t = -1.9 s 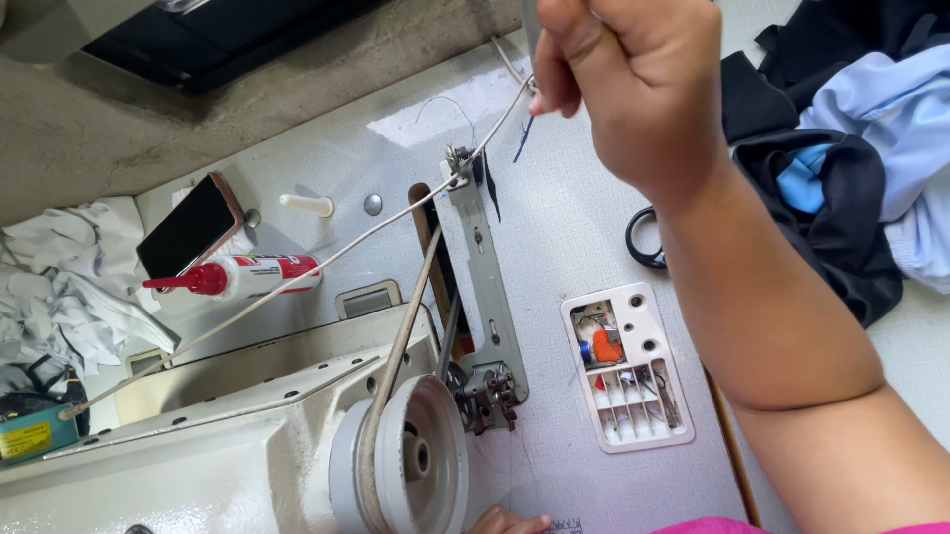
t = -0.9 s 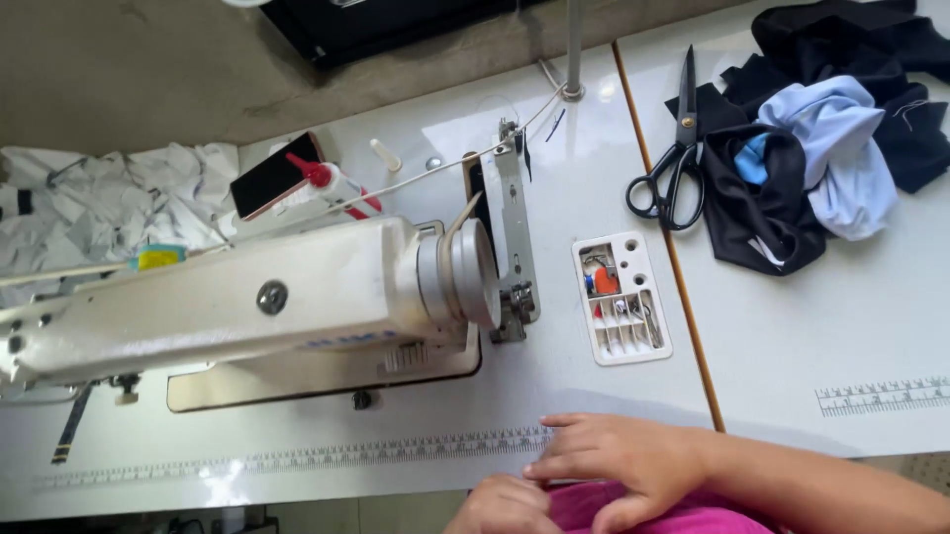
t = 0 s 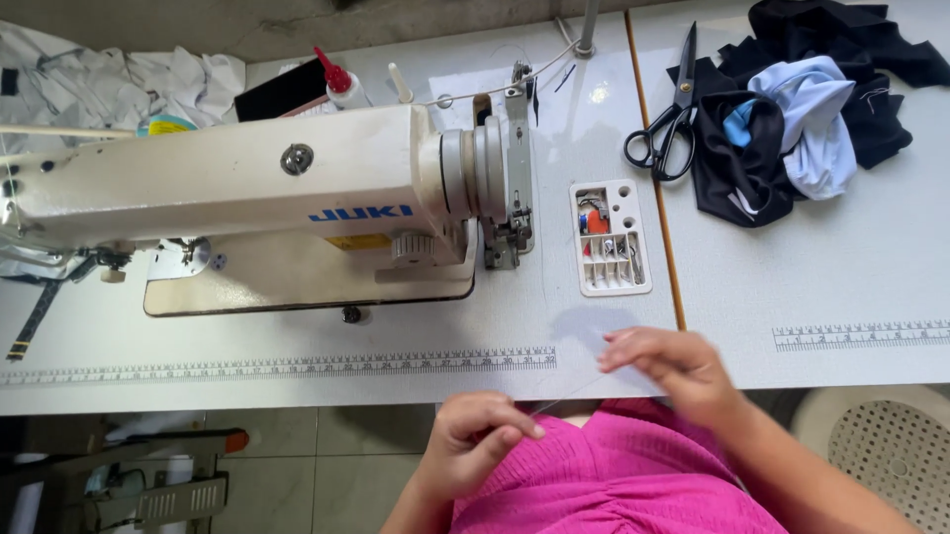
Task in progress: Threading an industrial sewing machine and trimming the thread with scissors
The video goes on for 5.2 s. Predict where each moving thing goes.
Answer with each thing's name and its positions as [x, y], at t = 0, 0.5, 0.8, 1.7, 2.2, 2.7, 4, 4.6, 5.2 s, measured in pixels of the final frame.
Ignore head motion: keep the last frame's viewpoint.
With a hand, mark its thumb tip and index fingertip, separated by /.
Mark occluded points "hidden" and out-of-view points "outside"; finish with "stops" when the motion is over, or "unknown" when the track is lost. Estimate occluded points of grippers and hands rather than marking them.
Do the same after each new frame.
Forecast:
thin dark sewing thread: [570, 392] [640, 330] [571, 367] [560, 362] [574, 347] [581, 354] [530, 346] [559, 353] [563, 343]
left hand: [519, 431]/[539, 436] [553, 370]/[566, 376] [554, 373]/[567, 379] [559, 373]/[565, 385] [567, 387]/[571, 355] [555, 364]/[557, 361] [482, 288]/[487, 280] [480, 292]/[489, 282] [481, 295]/[486, 288]
right hand: [635, 360]/[610, 366] [819, 260]/[811, 256] [778, 249]/[766, 250] [582, 331]/[566, 330] [594, 337]/[582, 333] [622, 359]/[611, 357] [584, 426]/[583, 425] [667, 433]/[653, 430] [687, 426]/[671, 427]

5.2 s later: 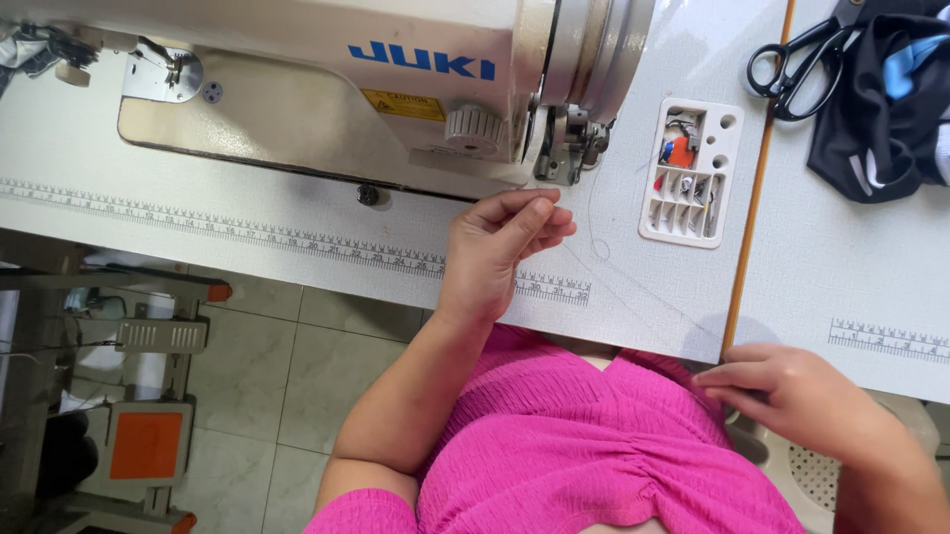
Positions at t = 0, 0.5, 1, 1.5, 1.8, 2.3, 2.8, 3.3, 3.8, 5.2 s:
black tailor's scissors: [831, 33] [847, 20] [852, 84] [810, 338] [760, 338] [763, 329] [873, 138] [855, 141] [841, 121] [841, 121]
thin dark sewing thread: [616, 282] [623, 255] [632, 257] [667, 262] [673, 268] [671, 278] [683, 283] [664, 253] [639, 227] [626, 202]
left hand: [546, 206]/[552, 198] [589, 248]/[595, 240] [615, 234]/[627, 231] [661, 237]/[665, 237] [668, 260]/[673, 264] [669, 270]/[671, 276] [666, 289]/[674, 290] [659, 248]/[673, 246] [630, 220]/[639, 210] [610, 193]/[597, 164]
right hand: [715, 394]/[694, 390] [778, 54]/[834, 115] [855, 139]/[834, 155] [785, 448]/[803, 365] [752, 432]/[777, 360] [784, 406]/[787, 357] [851, 211]/[904, 183] [833, 214]/[878, 166] [641, 229]/[637, 221] [670, 105]/[681, 130]

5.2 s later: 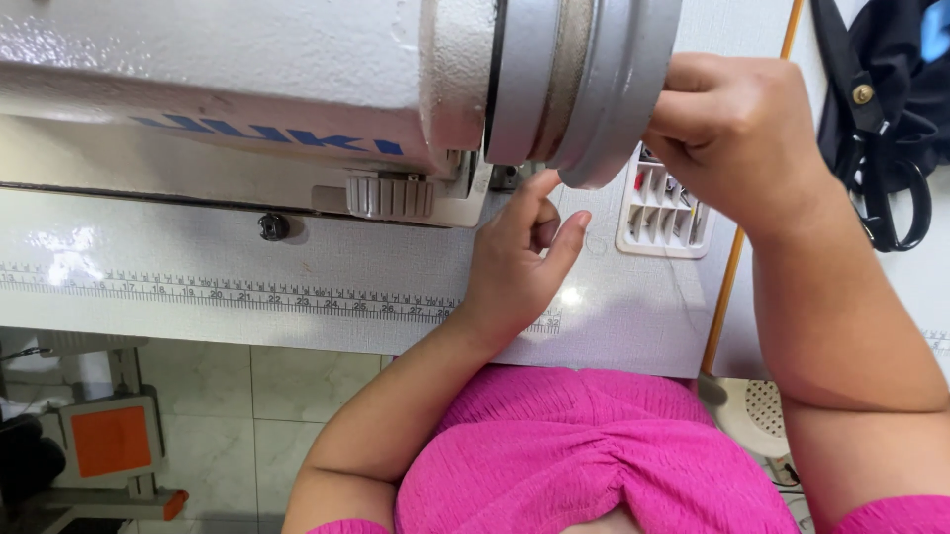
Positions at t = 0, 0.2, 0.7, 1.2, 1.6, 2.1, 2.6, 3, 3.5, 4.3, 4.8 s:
thin dark sewing thread: [600, 230] [601, 230] [604, 226] [609, 204] [609, 199] [606, 199] [596, 217] [595, 219] [597, 215] stops
left hand: [580, 220]/[562, 186] [588, 225]/[559, 179] [591, 211]/[569, 213] [599, 213]/[571, 210] [597, 216]/[564, 213] [592, 224]/[567, 216] [563, 246]/[561, 181] [565, 231]/[562, 169] [561, 194]/[534, 211] [555, 184]/[541, 200] [555, 182]/[537, 201]
right hand: [655, 101]/[670, 140] [653, 99]/[669, 126] [656, 73]/[677, 105] [651, 88]/[665, 109] [616, 131]/[629, 133] [601, 129]/[598, 126] [603, 142]/[588, 143] [597, 143]/[610, 139] [589, 138]/[609, 119] [596, 127]/[608, 118] [601, 133]/[616, 116]

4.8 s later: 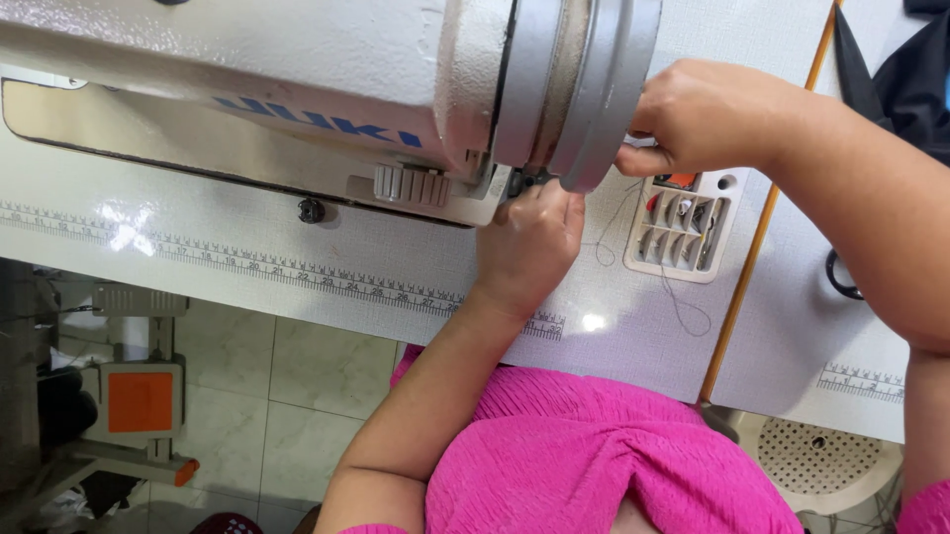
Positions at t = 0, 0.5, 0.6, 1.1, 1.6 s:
right hand: [621, 155]/[637, 141] [624, 156]/[622, 156] [630, 155]/[634, 154] [617, 156]/[597, 160] [621, 156]/[604, 152]

